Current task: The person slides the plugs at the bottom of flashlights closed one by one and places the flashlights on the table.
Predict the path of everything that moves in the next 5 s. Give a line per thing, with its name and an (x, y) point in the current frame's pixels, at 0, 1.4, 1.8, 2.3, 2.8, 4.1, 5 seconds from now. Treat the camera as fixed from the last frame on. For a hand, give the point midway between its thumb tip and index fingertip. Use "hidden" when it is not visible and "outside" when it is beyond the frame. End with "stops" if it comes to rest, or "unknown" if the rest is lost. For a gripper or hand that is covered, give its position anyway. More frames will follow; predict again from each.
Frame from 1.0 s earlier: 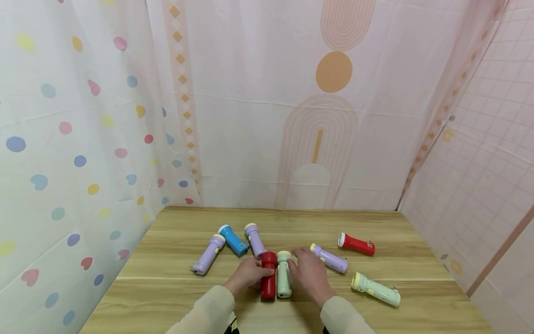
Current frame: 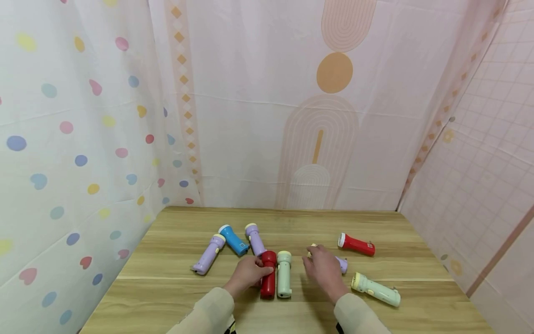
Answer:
right hand: (292, 253) (313, 250) (317, 252) (318, 253) (314, 255) (314, 260) (313, 261)

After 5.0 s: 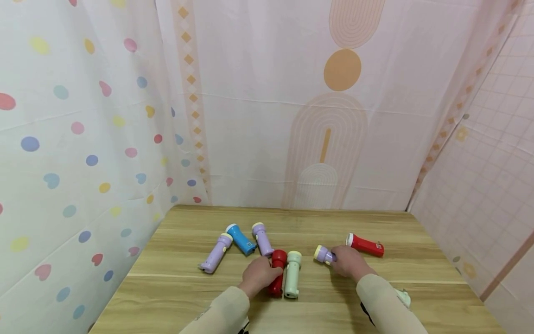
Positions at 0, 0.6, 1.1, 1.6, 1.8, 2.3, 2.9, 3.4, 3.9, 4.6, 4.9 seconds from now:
lavender flashlight: (334, 260) (329, 253) (321, 250) (314, 249) (312, 250) (309, 251) (306, 253) (305, 253) (301, 254) stops
left hand: (263, 272) (270, 272) (272, 273) (270, 270) (271, 271) (271, 272) (267, 267) (267, 266) (263, 263) (267, 258) (275, 261)
right hand: (320, 261) (315, 251) (306, 246) (300, 246) (298, 247) (295, 248) (291, 249) (290, 249) (285, 251) stops

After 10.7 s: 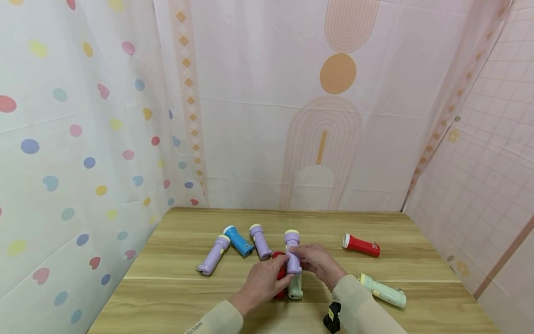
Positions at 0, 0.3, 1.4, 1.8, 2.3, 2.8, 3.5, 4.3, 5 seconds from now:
lavender flashlight: (293, 252) (294, 252) (300, 253) (307, 254) (314, 261) (316, 272) (313, 276) stops
left hand: (279, 265) (280, 265) (272, 264) (268, 268) (268, 273) (269, 274) (269, 275) (272, 275) (274, 278)
right hand: (278, 250) (280, 249) (286, 250) (293, 251) (302, 257) (304, 269) stops

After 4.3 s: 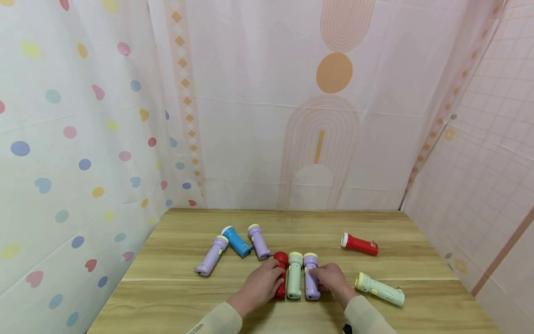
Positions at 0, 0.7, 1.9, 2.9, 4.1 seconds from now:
left hand: (271, 275) (272, 277) (274, 276) (279, 280) (281, 283)
right hand: (300, 271) (301, 271) (320, 252) (361, 257) (371, 274)

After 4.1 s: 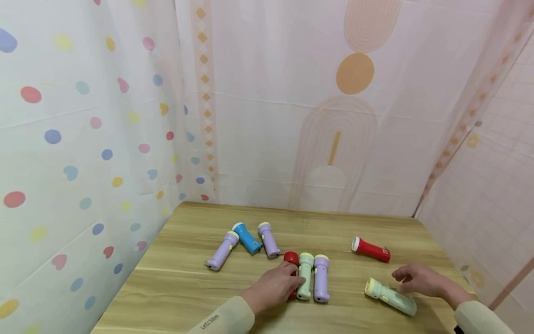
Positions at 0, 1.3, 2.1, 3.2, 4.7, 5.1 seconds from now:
pale green flashlight: (391, 297) (390, 296) (387, 295) (375, 287) (353, 267) (348, 263)
right hand: (381, 280) (373, 294) (371, 292) (357, 283) (337, 260) (333, 257)

